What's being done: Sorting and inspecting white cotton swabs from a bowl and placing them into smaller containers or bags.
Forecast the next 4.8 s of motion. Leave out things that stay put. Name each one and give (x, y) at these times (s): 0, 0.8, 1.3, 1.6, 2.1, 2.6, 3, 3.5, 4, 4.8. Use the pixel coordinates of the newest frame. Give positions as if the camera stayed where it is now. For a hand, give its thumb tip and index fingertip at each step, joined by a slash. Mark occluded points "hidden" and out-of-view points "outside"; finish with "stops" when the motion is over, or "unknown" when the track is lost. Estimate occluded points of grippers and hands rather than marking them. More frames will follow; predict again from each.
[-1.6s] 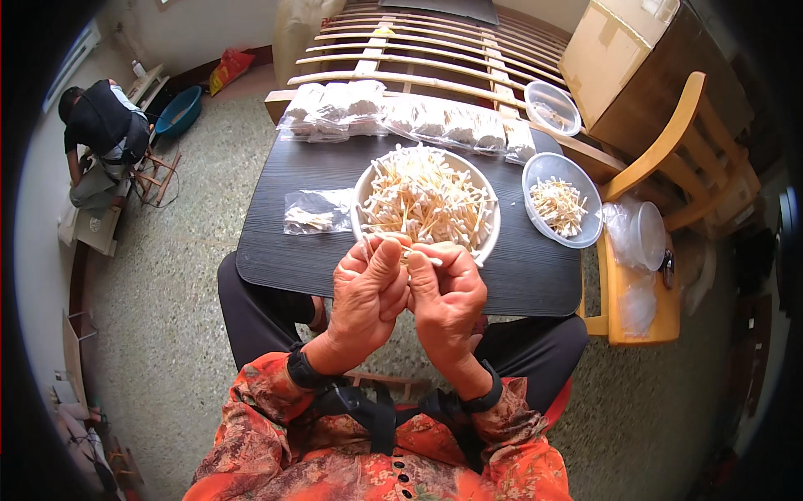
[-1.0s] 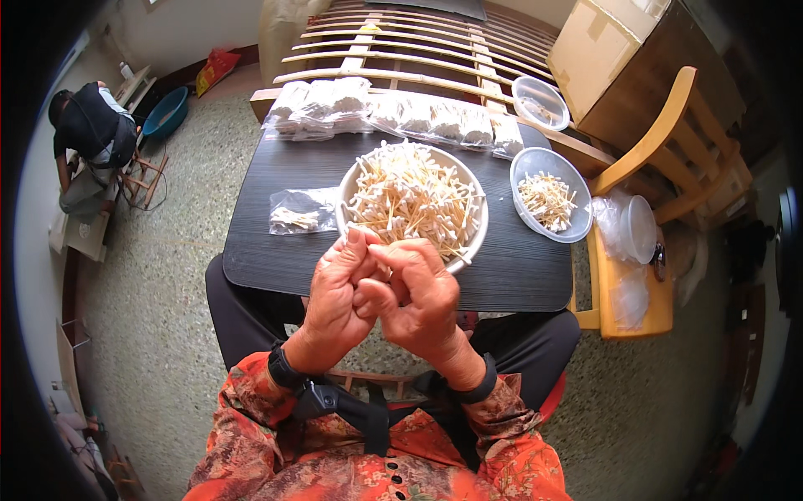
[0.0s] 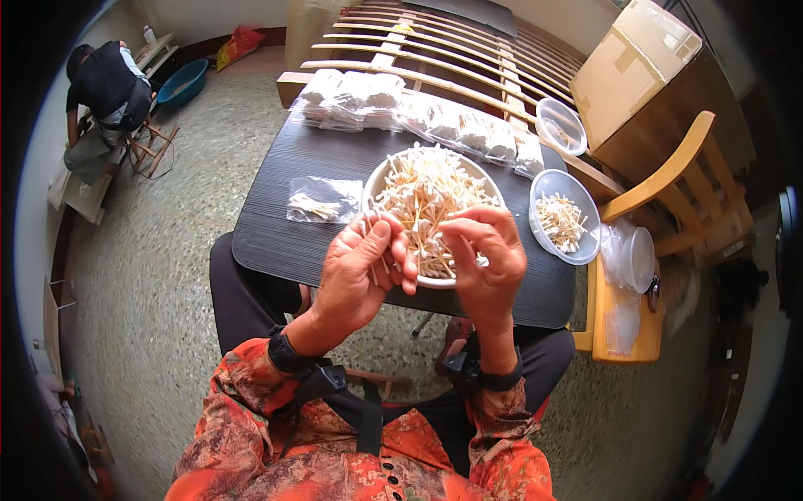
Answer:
bunch of cotton swabs: (376, 254) (372, 241) (354, 245) (356, 245) (365, 254) (383, 260) (389, 264) (389, 262) (357, 250) (385, 265)
wooden cotton swab: (435, 235) (436, 245) (419, 240) (418, 240) (434, 257) (427, 267) (429, 264) (413, 253) (381, 252) hidden
left hand: (379, 221)/(395, 230) (406, 247)/(419, 244) (396, 243)/(404, 233) (395, 241)/(400, 237) (407, 256)/(417, 257) (427, 278)/(427, 275) (426, 282)/(428, 276) (422, 261)/(427, 278) (354, 210)/(386, 240) (409, 251)/(396, 257)
right hand: (451, 234)/(450, 225) (458, 237)/(459, 230) (440, 246)/(439, 244) (439, 246)/(436, 245) (452, 244)/(451, 240) (435, 254)/(433, 249) (439, 256)/(434, 254) (438, 261)/(432, 260) (459, 246)/(466, 236) (487, 271)/(495, 262)

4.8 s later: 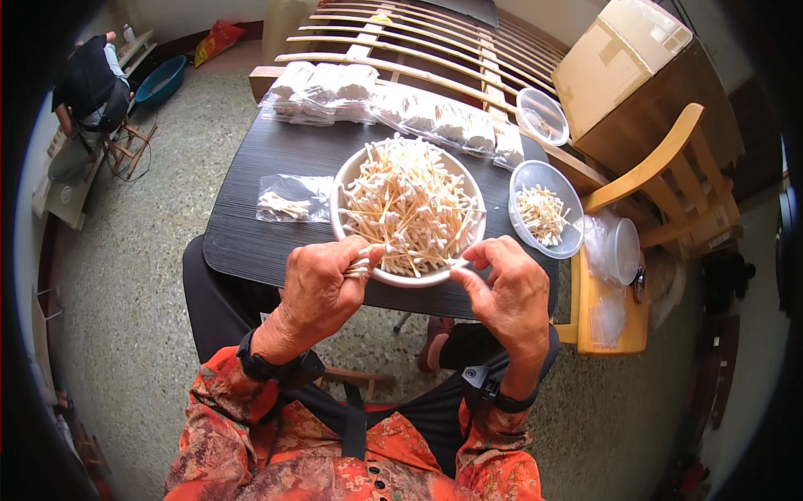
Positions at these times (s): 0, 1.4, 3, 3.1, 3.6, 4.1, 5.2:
bunch of cotton swabs: (358, 266) (356, 254) (332, 259) (334, 255) (317, 241) (324, 242) (329, 255)
wooden cotton swab: (452, 263) (430, 237) (411, 247) (408, 246) (389, 265) hidden hidden
wooden cotton swab: hidden hidden hidden hidden hidden (391, 276) (408, 240)
left hand: (381, 251)/(369, 257) (408, 258)/(402, 239) (385, 249)/(400, 244) (376, 239)/(401, 241) (352, 218)/(375, 230) (327, 192)/(352, 209) (393, 249)/(400, 238)
right hand: (465, 269)/(474, 259) (462, 225)/(459, 217) (433, 251)/(426, 251) (419, 253)/(418, 249) (400, 262)/(410, 251) (415, 288)/(389, 274) (439, 237)/(429, 237)

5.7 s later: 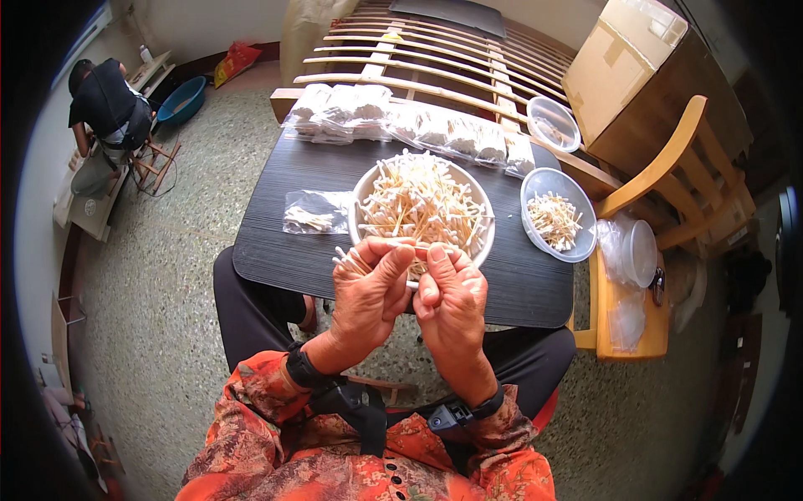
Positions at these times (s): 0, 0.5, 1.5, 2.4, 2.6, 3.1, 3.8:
bunch of cotton swabs: (349, 262) (346, 252) (355, 263) (353, 269) (355, 266) (358, 260) (336, 240)
wooden cotton swab: (420, 245) (399, 246) (405, 251) (413, 259) (407, 264) (416, 265) hidden
left hand: (400, 248)/(405, 247) (370, 229)/(398, 232) (399, 252)/(397, 254) (404, 263)/(411, 258) (413, 266)/(409, 258) (383, 243)/(405, 248) (351, 217)/(372, 234)
right hand: (439, 247)/(427, 252) (415, 262)/(424, 261) (435, 255)/(416, 285) (432, 257)/(429, 270) (434, 255)/(429, 266) (407, 269)/(421, 256) (422, 261)/(428, 253)

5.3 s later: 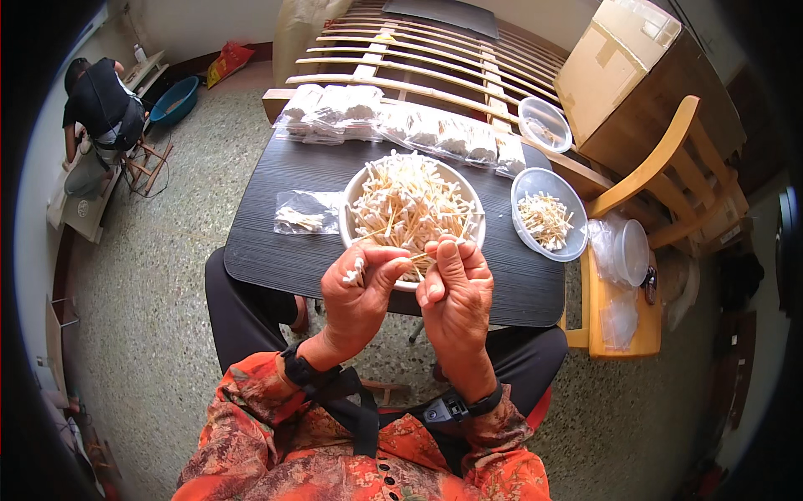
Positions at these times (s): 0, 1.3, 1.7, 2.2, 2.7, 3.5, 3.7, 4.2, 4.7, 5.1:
bunch of cotton swabs: (355, 272) (349, 270) (345, 268) (337, 268) (337, 254) (344, 262) (349, 260) (338, 260) (326, 239) (331, 244)
wooden cotton swab: (424, 253) (411, 260) (424, 253) (418, 257) (405, 257) (413, 258) (410, 265) (347, 252) hidden hidden
left hand: (401, 261)/(399, 258) (394, 262)/(389, 269) (394, 258)/(397, 250) (393, 262)/(399, 251) (376, 239)/(365, 267) (389, 259)/(392, 257) (381, 248)/(399, 256) (330, 213)/(351, 237) (333, 216)/(355, 235) (350, 225)/(363, 246)
right hand: (456, 245)/(449, 246) (433, 255)/(432, 261) (454, 249)/(448, 257) (436, 255)/(425, 254) (420, 260)/(413, 264) (418, 262)/(413, 256) (405, 267)/(407, 263) (433, 256)/(441, 250) (437, 241)/(438, 232) (435, 233)/(440, 220)

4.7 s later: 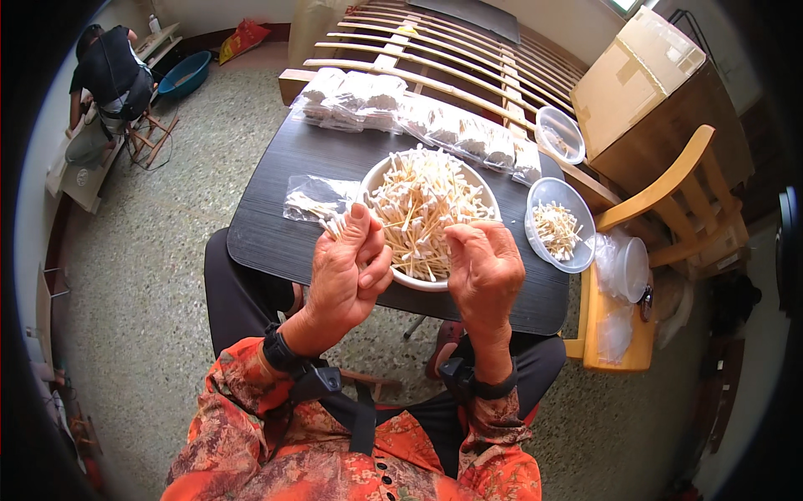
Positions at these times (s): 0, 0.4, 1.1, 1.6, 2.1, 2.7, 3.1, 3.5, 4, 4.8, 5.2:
bunch of cotton swabs: (344, 229) (347, 235) (364, 248) (356, 255) (358, 257) (364, 251) (353, 240) (360, 247) (361, 239) (370, 251) (360, 256)
wooden cotton swab: hidden (452, 227) (447, 237) (430, 253) (430, 254) (422, 260) hidden hidden hidden hidden hidden
wooden cotton swab: hidden hidden hidden hidden hidden hidden hidden hidden (438, 228) (457, 238) (435, 250)
left hand: (353, 206)/(374, 228) (370, 217)/(382, 241) (415, 251)/(413, 236) (402, 249)/(397, 258) (413, 257)/(411, 250) (396, 237)/(419, 244) (375, 224)/(398, 240) (358, 207)/(383, 231) (390, 228)/(402, 248) (419, 252)/(425, 243) (410, 249)/(416, 252)
right hand: (454, 242)/(456, 233) (452, 233)/(459, 221) (484, 236)/(479, 221) (461, 249)/(457, 258) (454, 248)/(442, 246) (419, 264)/(430, 263) (413, 269)/(430, 259) (477, 236)/(484, 233) (449, 234)/(455, 227) (488, 235)/(482, 224) (461, 249)/(451, 256)

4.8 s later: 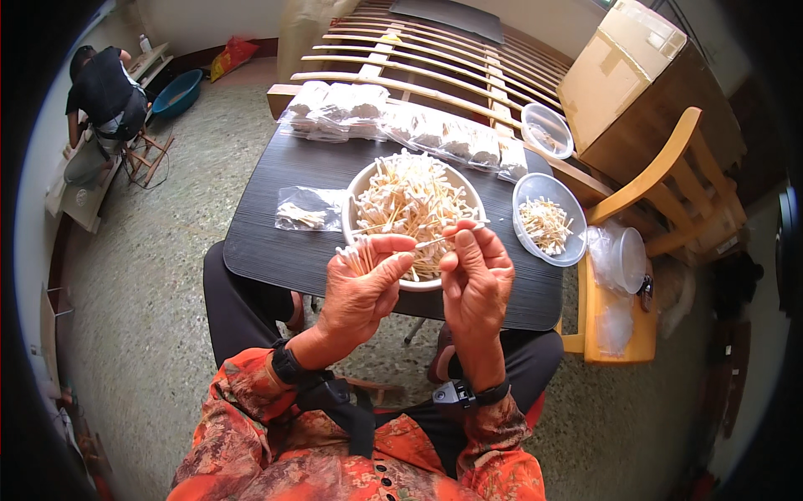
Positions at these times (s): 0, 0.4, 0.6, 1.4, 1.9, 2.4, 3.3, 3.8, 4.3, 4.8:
bunch of cotton swabs: (358, 256) (347, 261) (345, 257) (345, 253) (348, 259) (355, 249) (337, 253) (339, 240) (348, 259) (356, 285)
wooden cotton swab: (442, 238) (421, 251) (413, 258) (415, 251) (405, 259) hidden hidden hidden hidden hidden
wooden cotton swab: hidden hidden hidden hidden hidden hidden hidden (462, 225) (431, 245) (416, 267)
left hand: (405, 253)/(410, 245) (395, 251)/(402, 254) (390, 246)/(389, 265) (389, 248)/(397, 247) (400, 255)/(403, 257) (375, 233)/(399, 253) (338, 222)/(366, 241) (364, 226)/(380, 237) (402, 257)/(402, 246) (413, 279)/(398, 272)
right hand: (472, 233)/(466, 223) (446, 248)/(436, 256) (436, 252)/(424, 260) (445, 251)/(434, 245) (438, 255)/(415, 265) (407, 265)/(413, 261) (435, 237)/(433, 226) (491, 222)/(490, 209) (448, 245)/(441, 236) (436, 256)/(422, 267)

